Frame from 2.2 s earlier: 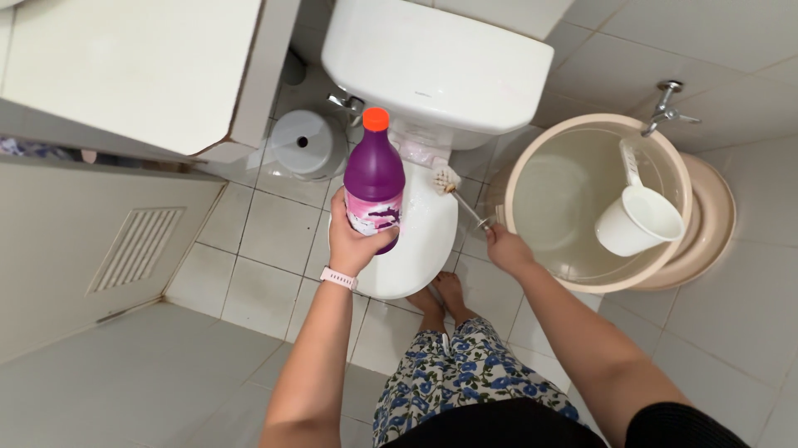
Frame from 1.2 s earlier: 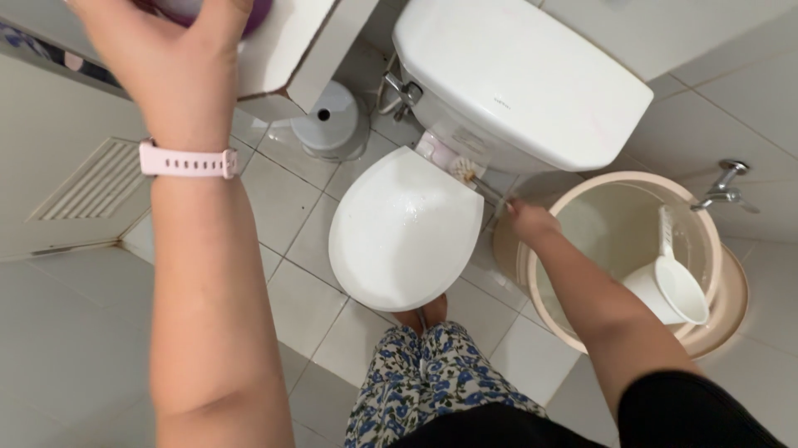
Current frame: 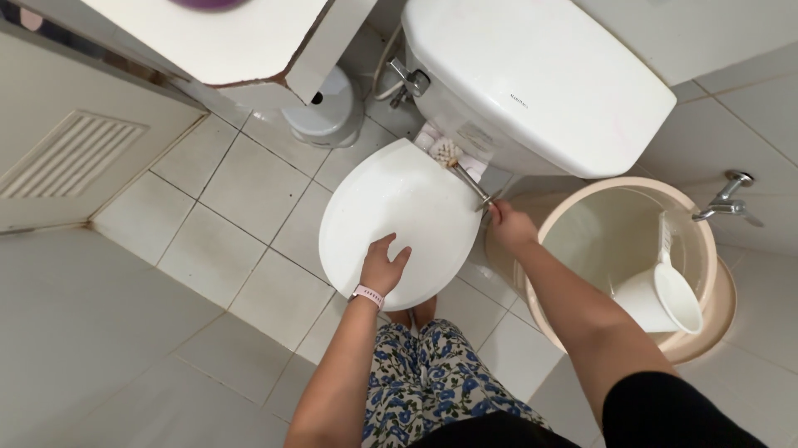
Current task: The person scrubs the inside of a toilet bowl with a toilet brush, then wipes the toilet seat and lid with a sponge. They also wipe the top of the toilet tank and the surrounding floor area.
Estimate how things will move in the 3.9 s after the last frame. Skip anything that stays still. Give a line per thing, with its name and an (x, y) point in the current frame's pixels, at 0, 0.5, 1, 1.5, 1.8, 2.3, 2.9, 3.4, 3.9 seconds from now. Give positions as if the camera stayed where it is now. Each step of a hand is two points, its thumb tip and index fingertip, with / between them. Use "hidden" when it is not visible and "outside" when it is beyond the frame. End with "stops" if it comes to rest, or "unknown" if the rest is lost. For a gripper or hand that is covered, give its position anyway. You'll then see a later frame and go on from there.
toilet brush with metal handle: (469, 179) (448, 161) (464, 174) (461, 174) (489, 195) (481, 197) (372, 269) (362, 270) (365, 229)
left hand: (408, 249)/(393, 234) (403, 259)/(383, 238) (398, 262)/(376, 237) (392, 264)/(374, 236) (390, 265)/(374, 235) (380, 241)/(370, 224) (362, 253)/(352, 240) (354, 264)/(346, 252) (347, 275)/(340, 263)
right hand: (492, 207)/(495, 204) (476, 186)/(477, 180) (494, 195)/(498, 196) (485, 191)/(489, 184) (511, 217)/(513, 214) (501, 227)/(506, 222) (400, 271)/(400, 259) (386, 281)/(392, 274) (392, 243)/(399, 243)

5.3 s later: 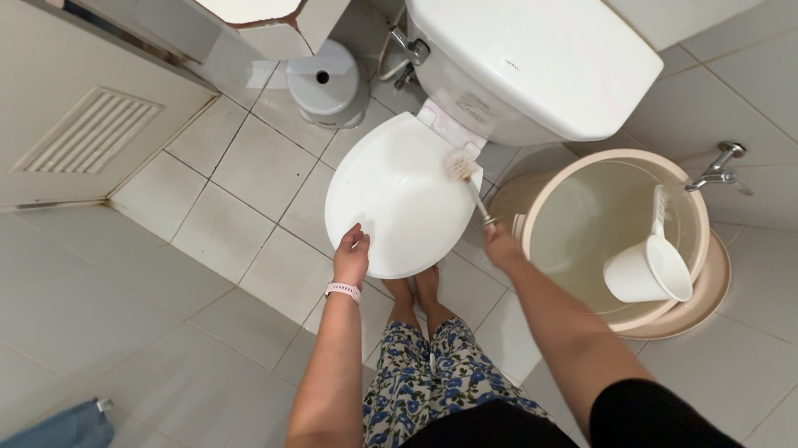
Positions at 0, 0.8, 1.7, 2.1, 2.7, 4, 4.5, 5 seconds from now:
toilet brush with metal handle: (475, 195) (433, 265) (464, 155) (499, 190) (544, 243) (485, 194) (369, 208) (409, 161)
white toilet lid: (403, 197) (403, 197) (403, 197) (403, 197) (446, 162) (477, 117) stops
left hand: (366, 237)/(359, 227) (381, 229)/(374, 217) (376, 232)/(367, 223) (363, 251)/(355, 255) (440, 180)/(436, 171) (348, 256)/(354, 249) (326, 263)/(334, 256) (317, 264)/(326, 256)
right hand: (489, 228)/(493, 237) (458, 285)/(465, 280) (480, 177)/(471, 190) (509, 216)/(506, 222) (547, 284)/(535, 290) (503, 234)/(504, 219) (400, 222)/(403, 218) (425, 187)/(429, 186)

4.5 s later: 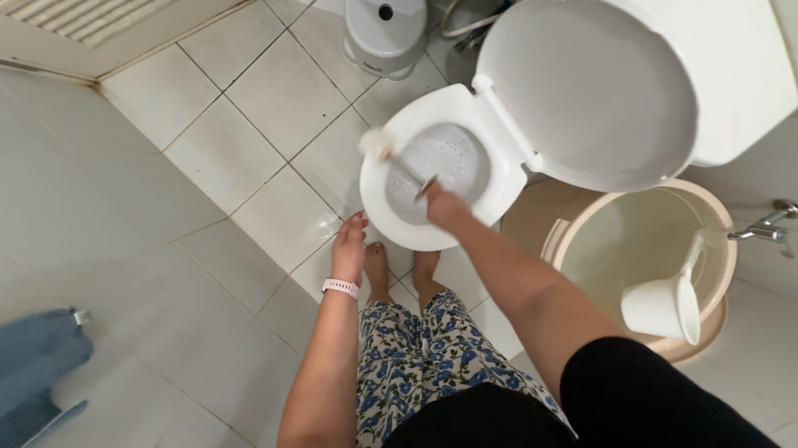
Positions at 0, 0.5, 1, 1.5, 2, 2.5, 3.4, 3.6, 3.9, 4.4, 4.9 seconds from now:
toilet brush with metal handle: (404, 171) (460, 132) (450, 139) (509, 195) (490, 274) (522, 214) (519, 198) (532, 211) (639, 232) (641, 225) (619, 220)
left hand: (358, 219)/(363, 213) (347, 217)/(354, 211) (363, 213)/(366, 209) (372, 215)/(375, 210) (366, 219)/(364, 217) (360, 215)/(361, 218) (362, 220)/(358, 219) (365, 222)/(360, 220) (381, 223)/(373, 220) stops
right hand: (434, 194)/(436, 191) (470, 164)/(471, 164) (456, 169)/(457, 175) (531, 222)/(536, 221) (503, 293)/(501, 298) (525, 246)/(527, 249) (513, 228)/(515, 229) (527, 241)/(511, 250) (647, 274)/(642, 275) (663, 263)/(655, 251) (638, 251)/(632, 236)

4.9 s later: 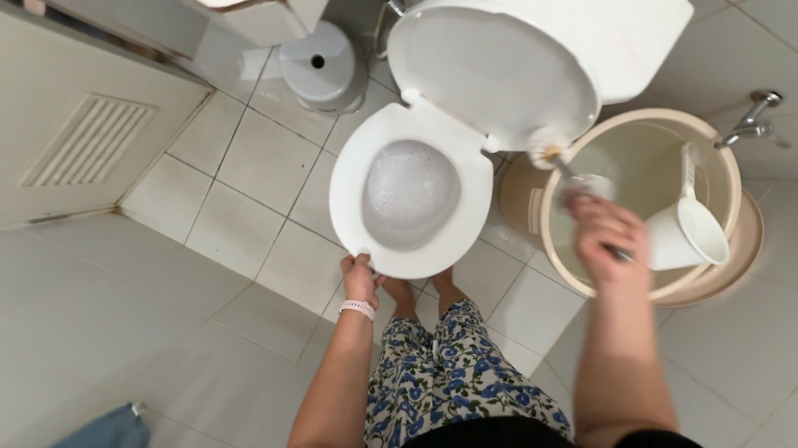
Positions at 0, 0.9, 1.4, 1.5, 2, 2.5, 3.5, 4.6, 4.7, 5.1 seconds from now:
toilet brush with metal handle: (574, 178) (439, 153) (406, 172) (435, 153) (424, 236) (372, 214) (365, 124) (401, 168) (398, 169) (417, 119)
white hand scrub brush: hidden hidden hidden hidden hidden hidden hidden outside outside (327, 32)
left hand: (365, 254)/(362, 252) (358, 253)/(362, 250) (295, 226)/(292, 218) (280, 218)/(279, 209) (228, 134)/(235, 127) (213, 107)/(222, 103) outside outside outside (299, 44)/(301, 20)
right hand: (603, 204)/(592, 190) (460, 179)/(463, 170) (421, 188)/(430, 193) (436, 175)/(438, 191) (426, 254)/(419, 272) (358, 248)/(348, 257) (333, 131)/(332, 134) (374, 184)/(375, 186) (370, 183)/(371, 185) (389, 140)/(386, 146)

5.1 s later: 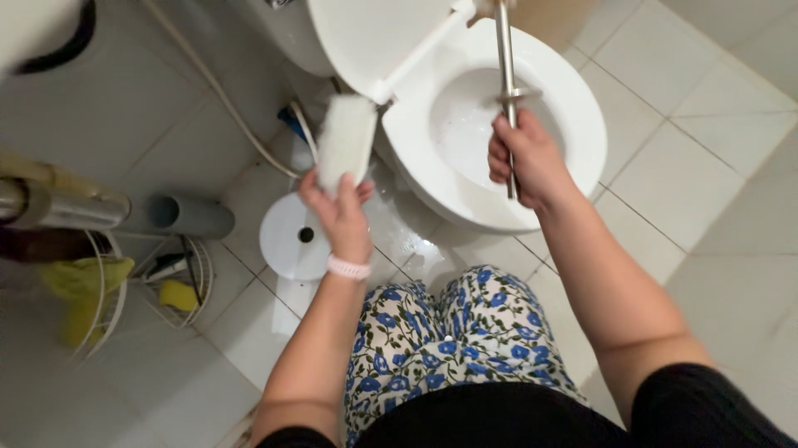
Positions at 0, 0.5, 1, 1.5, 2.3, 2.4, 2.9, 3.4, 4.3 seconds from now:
toilet brush with metal handle: (506, 68) (585, 56) (573, 68) (554, 5) outside outside outside stops
white hand scrub brush: (345, 143) (418, 106) (379, 145) (414, 150) (475, 99) (479, 104) (484, 74) (486, 22) (449, 37)
left hand: (345, 178)/(320, 167) (445, 141)/(399, 131) (396, 161)/(364, 163) (429, 169)/(397, 170) (501, 118)/(454, 137) (503, 121)/(457, 139) (513, 111)/(481, 111) (517, 130)/(482, 135) (516, 194)/(460, 206)
right hand: (499, 122)/(501, 130) (578, 132)/(554, 154) (605, 125)/(590, 131) (595, 33)/(584, 37) outside outside outside (506, 56)/(509, 28) (474, 44)/(461, 24)

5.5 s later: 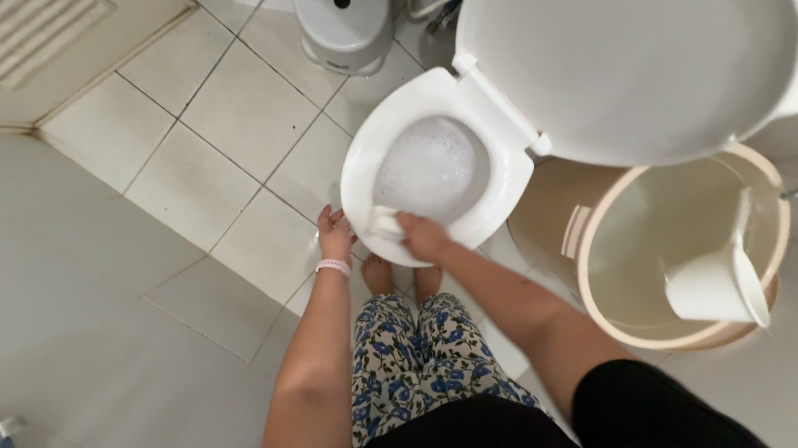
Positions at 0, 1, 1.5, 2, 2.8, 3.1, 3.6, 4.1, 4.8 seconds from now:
white toilet lid: (617, 72) (617, 72) (617, 72) (617, 72) (617, 72) (637, 76) (423, 168) stops
white hand scrub brush: (387, 224) (560, 121) outside outside (569, 53) (537, 162) (549, 208) (459, 110) (368, 149)
left hand: (344, 226)/(327, 211) (371, 223)/(345, 214) (390, 205)/(369, 183) (400, 215)/(386, 191) (644, 57)/outside (781, 36)/outside (382, 264)/(374, 239) (389, 280)/(379, 237) (385, 280)/(390, 238)
right hand: (405, 240)/(400, 224) (553, 151)/(568, 134) (511, 33)/(536, 3) (568, 23)/(606, 4) (547, 87)/(569, 65) (530, 186)/(544, 169) (538, 233)/(571, 200) (445, 137)/(472, 98) (366, 177)/(360, 140)

